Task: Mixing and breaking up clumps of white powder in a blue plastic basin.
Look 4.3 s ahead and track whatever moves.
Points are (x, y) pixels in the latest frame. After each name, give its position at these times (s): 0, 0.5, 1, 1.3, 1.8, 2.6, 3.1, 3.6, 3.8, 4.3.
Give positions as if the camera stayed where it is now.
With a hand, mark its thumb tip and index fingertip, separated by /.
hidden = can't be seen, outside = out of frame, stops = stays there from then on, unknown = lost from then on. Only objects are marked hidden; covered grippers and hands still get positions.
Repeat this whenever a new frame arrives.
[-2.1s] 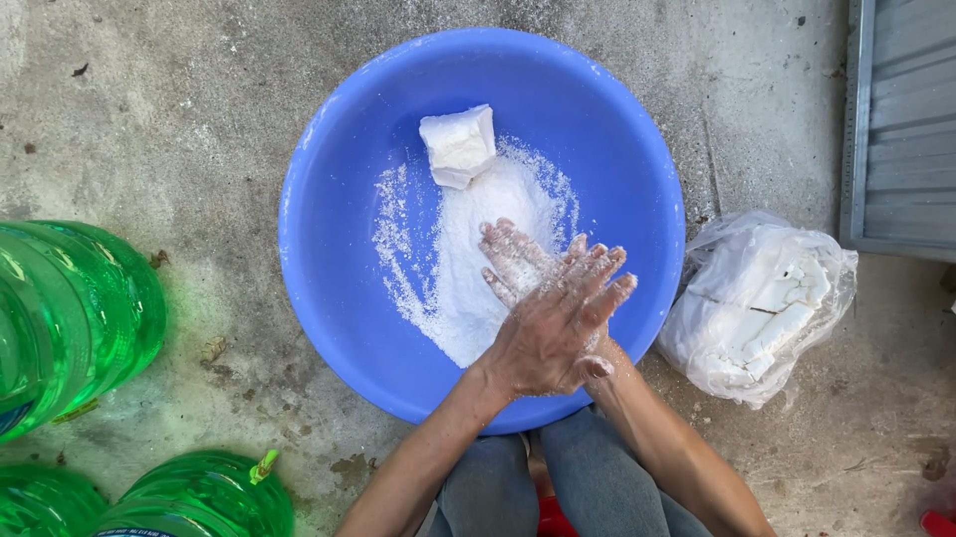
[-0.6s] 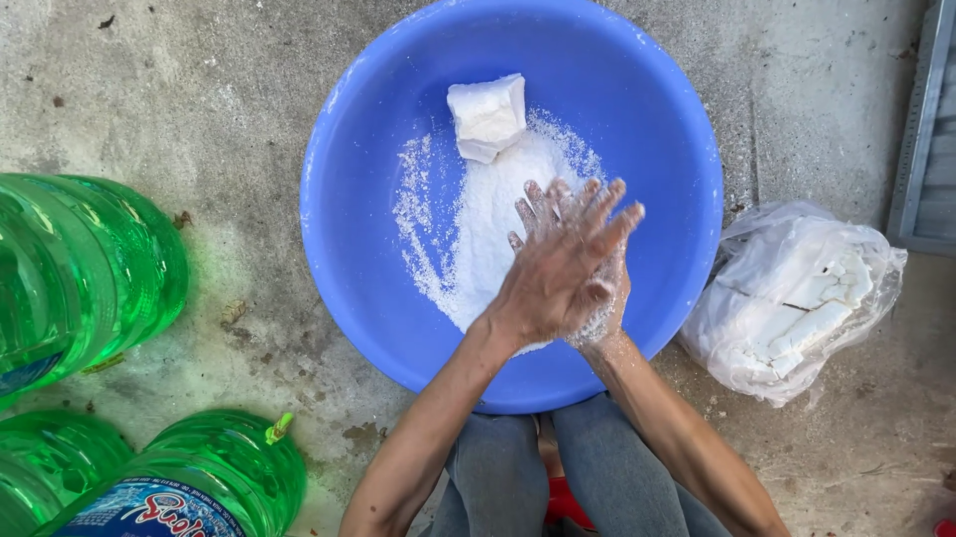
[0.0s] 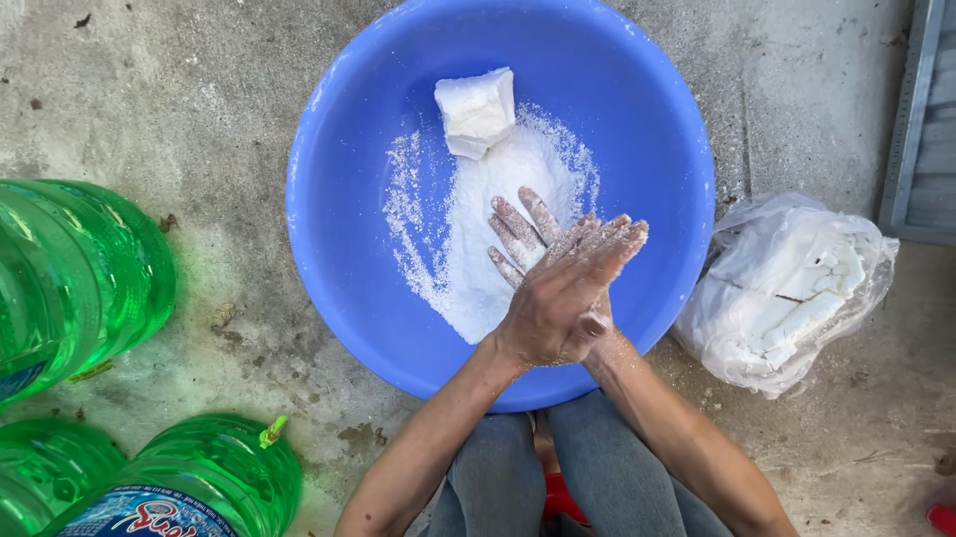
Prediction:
white powder: (553, 276) (574, 289) (560, 282) (563, 289) (562, 269) (572, 271) (564, 275) (568, 276) (563, 278) (514, 256)
left hand: (617, 335)/(630, 241) (613, 298)/(634, 202) (625, 340)/(653, 246) (602, 315)/(634, 224) (603, 315)/(626, 230) (605, 311)/(635, 220) (608, 336)/(638, 247) (592, 317)/(607, 232) (585, 294)/(596, 206) (442, 210)/(456, 160)
right hand: (604, 247)/(532, 204) (588, 247)/(572, 188) (618, 320)/(644, 241) (574, 234)/(521, 208) (612, 258)/(612, 183) (589, 274)/(593, 190) (643, 310)/(668, 223) (642, 241)/(579, 197) (624, 257)/(566, 213) (561, 293)/(520, 214)

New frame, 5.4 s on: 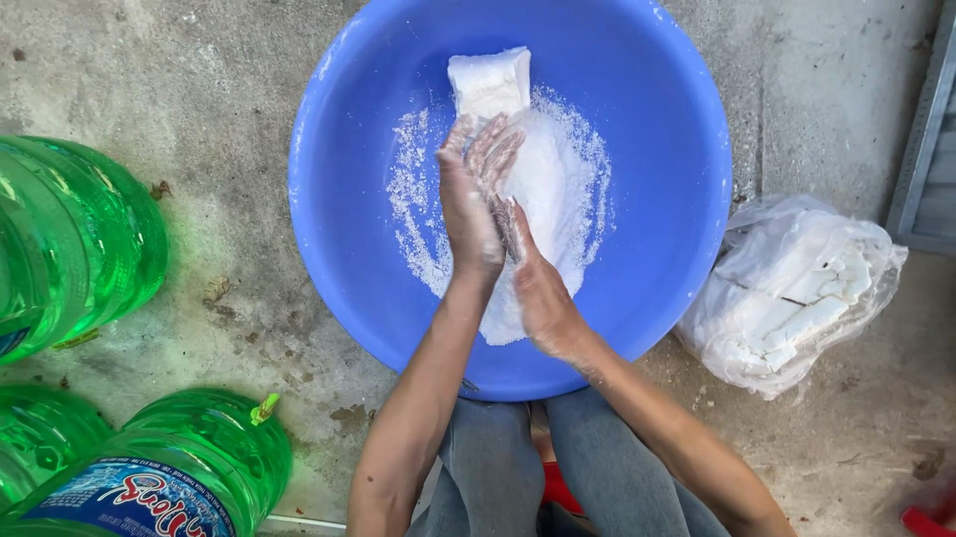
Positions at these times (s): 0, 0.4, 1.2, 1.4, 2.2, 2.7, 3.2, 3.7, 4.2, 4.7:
white powder: (511, 224) (535, 205) (514, 222) (514, 222) (510, 231) (508, 234) (570, 242) (572, 234) (582, 243) (557, 227)
left hand: (469, 148)/(481, 119) (461, 210)/(512, 155) (422, 134)/(420, 171) (440, 169)/(439, 129) (467, 304)/(463, 307) (471, 195)/(510, 190) (569, 250)/(563, 168) (596, 265)/(585, 179) (596, 234)/(598, 148) (616, 264)/(616, 173)
right hand: (529, 260)/(526, 199) (522, 193)/(556, 145) (610, 150)/(608, 203) (596, 182)/(587, 134) (552, 266)/(564, 267) (503, 245)/(500, 215) (609, 202)/(554, 185) (618, 217)/(603, 179) (602, 191)/(544, 163) (616, 233)/(605, 166)

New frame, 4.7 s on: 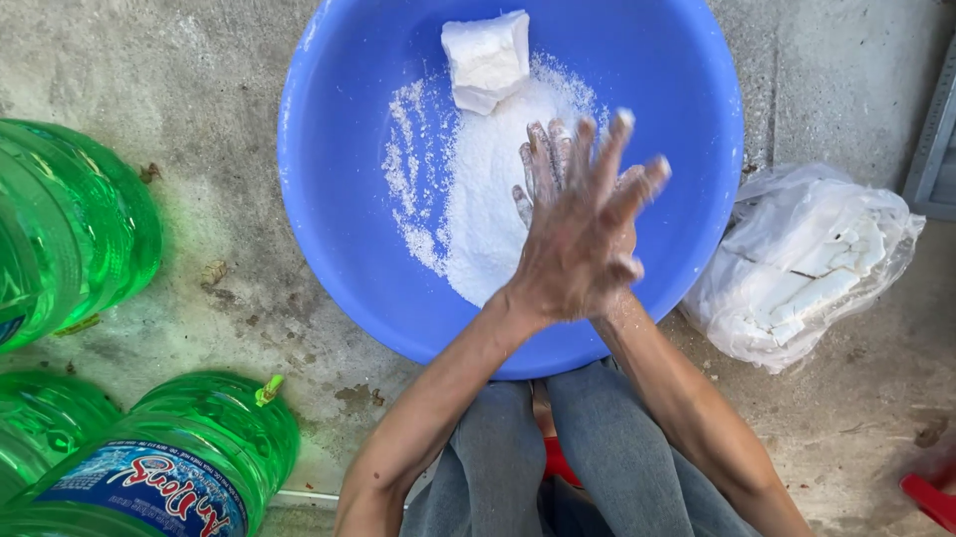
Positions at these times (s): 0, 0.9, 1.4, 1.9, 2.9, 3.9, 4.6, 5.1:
white powder: (575, 231) (561, 224) (526, 199) (518, 222) (576, 238) (577, 224) (588, 231) (577, 241)
left hand: (637, 273)/(643, 177) (517, 159)/(490, 113) (472, 159)/(470, 120) (489, 305)/(476, 277) (559, 216)/(554, 135) (646, 269)/(671, 179) (645, 288)/(675, 200) (605, 249)/(637, 150)
right hand: (635, 237)/(624, 164) (633, 211)/(573, 132) (601, 199)/(610, 153) (548, 311)/(558, 270) (618, 183)/(554, 153) (625, 194)/(561, 140) (669, 273)/(699, 189) (596, 225)/(582, 165)

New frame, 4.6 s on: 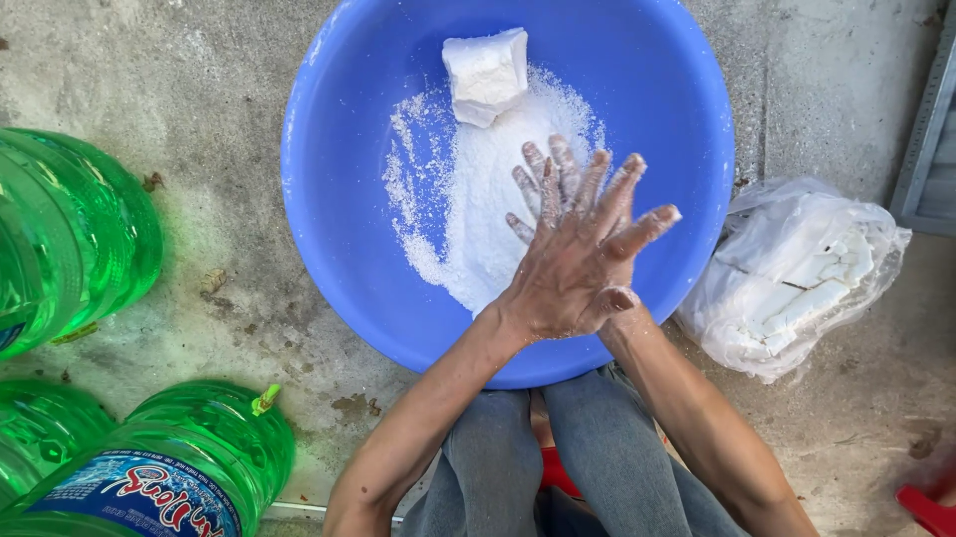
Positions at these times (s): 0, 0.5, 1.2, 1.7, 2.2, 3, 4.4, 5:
white powder: (575, 246) (564, 256) (562, 252) (581, 263) (561, 257) (518, 223) (598, 237) (592, 219)
left hand: (631, 299)/(656, 215) (590, 262)/(617, 169) (631, 311)/(676, 232) (591, 238)/(602, 142) (513, 179)/(471, 124) (482, 289)/(465, 279) (586, 209)/(578, 139) (627, 249)/(625, 157)
right hand: (654, 285)/(681, 204) (583, 240)/(570, 183) (617, 224)/(553, 197) (636, 228)/(576, 166) (617, 272)/(567, 185) (541, 307)/(554, 276) (630, 203)/(586, 176) (629, 208)/(621, 168)

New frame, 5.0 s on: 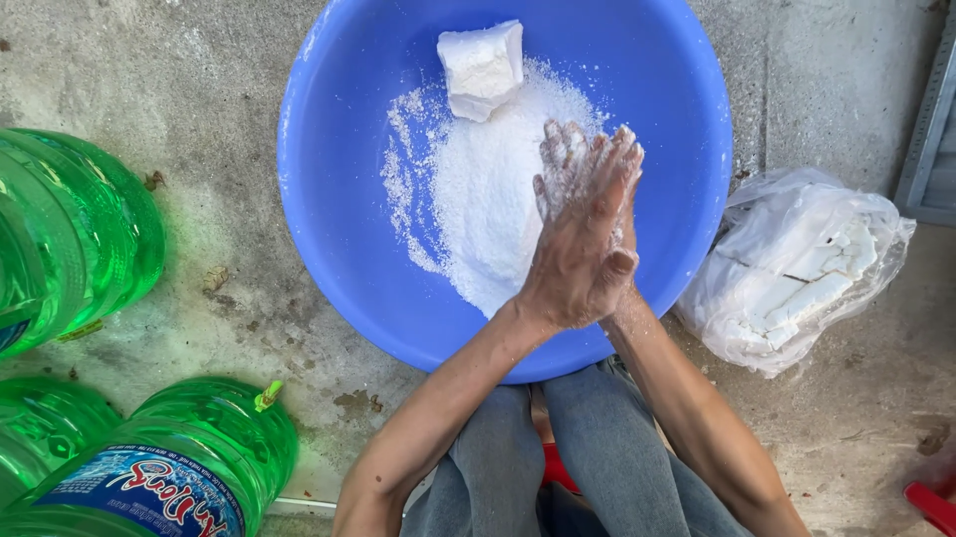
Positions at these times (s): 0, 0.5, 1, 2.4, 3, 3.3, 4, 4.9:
white powder: (586, 221) (594, 248) (580, 248) (520, 188) (511, 266) (509, 269) (561, 242) (577, 230)
left hand: (621, 255)/(619, 158) (596, 223)/(604, 135) (570, 239)/(562, 151) (463, 162)/(447, 138) (514, 314)/(495, 296) (505, 254)/(497, 259) (537, 197)/(520, 146) (621, 259)/(625, 173)
right hand: (625, 208)/(617, 164) (635, 203)/(600, 161) (616, 217)/(565, 190) (559, 221)/(561, 194) (531, 284)/(533, 298) (527, 256)/(542, 291) (592, 203)/(541, 177) (649, 236)/(632, 169)

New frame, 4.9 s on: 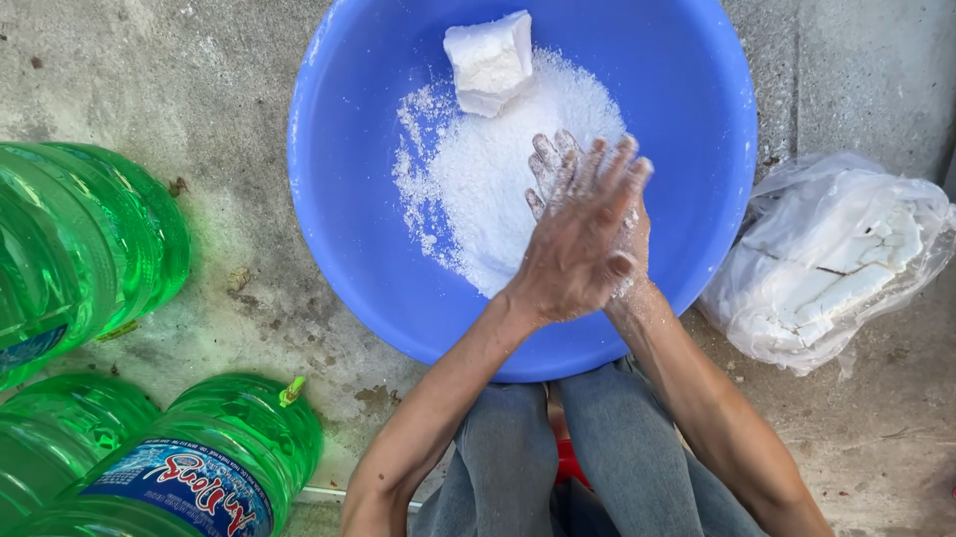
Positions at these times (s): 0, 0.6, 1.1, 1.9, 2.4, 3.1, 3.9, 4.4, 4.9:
white powder: (586, 227) (589, 244) (557, 239) (526, 196) (529, 247) (514, 232) (601, 227) (591, 225) (576, 220)
left hand: (627, 256)/(631, 169) (585, 208)/(585, 120) (494, 189)/(478, 129) (435, 153)/(429, 127) (519, 306)/(494, 275) (472, 183)/(516, 172) (611, 211)/(602, 118) (640, 286)/(664, 194) (613, 228)/(628, 138)
right hand: (661, 230)/(643, 162) (633, 191)/(555, 180) (607, 242)/(549, 156) (592, 204)/(607, 160) (557, 291)/(566, 283) (535, 246)/(536, 195) (612, 197)/(593, 153) (671, 169)/(577, 137) (616, 206)/(602, 150)

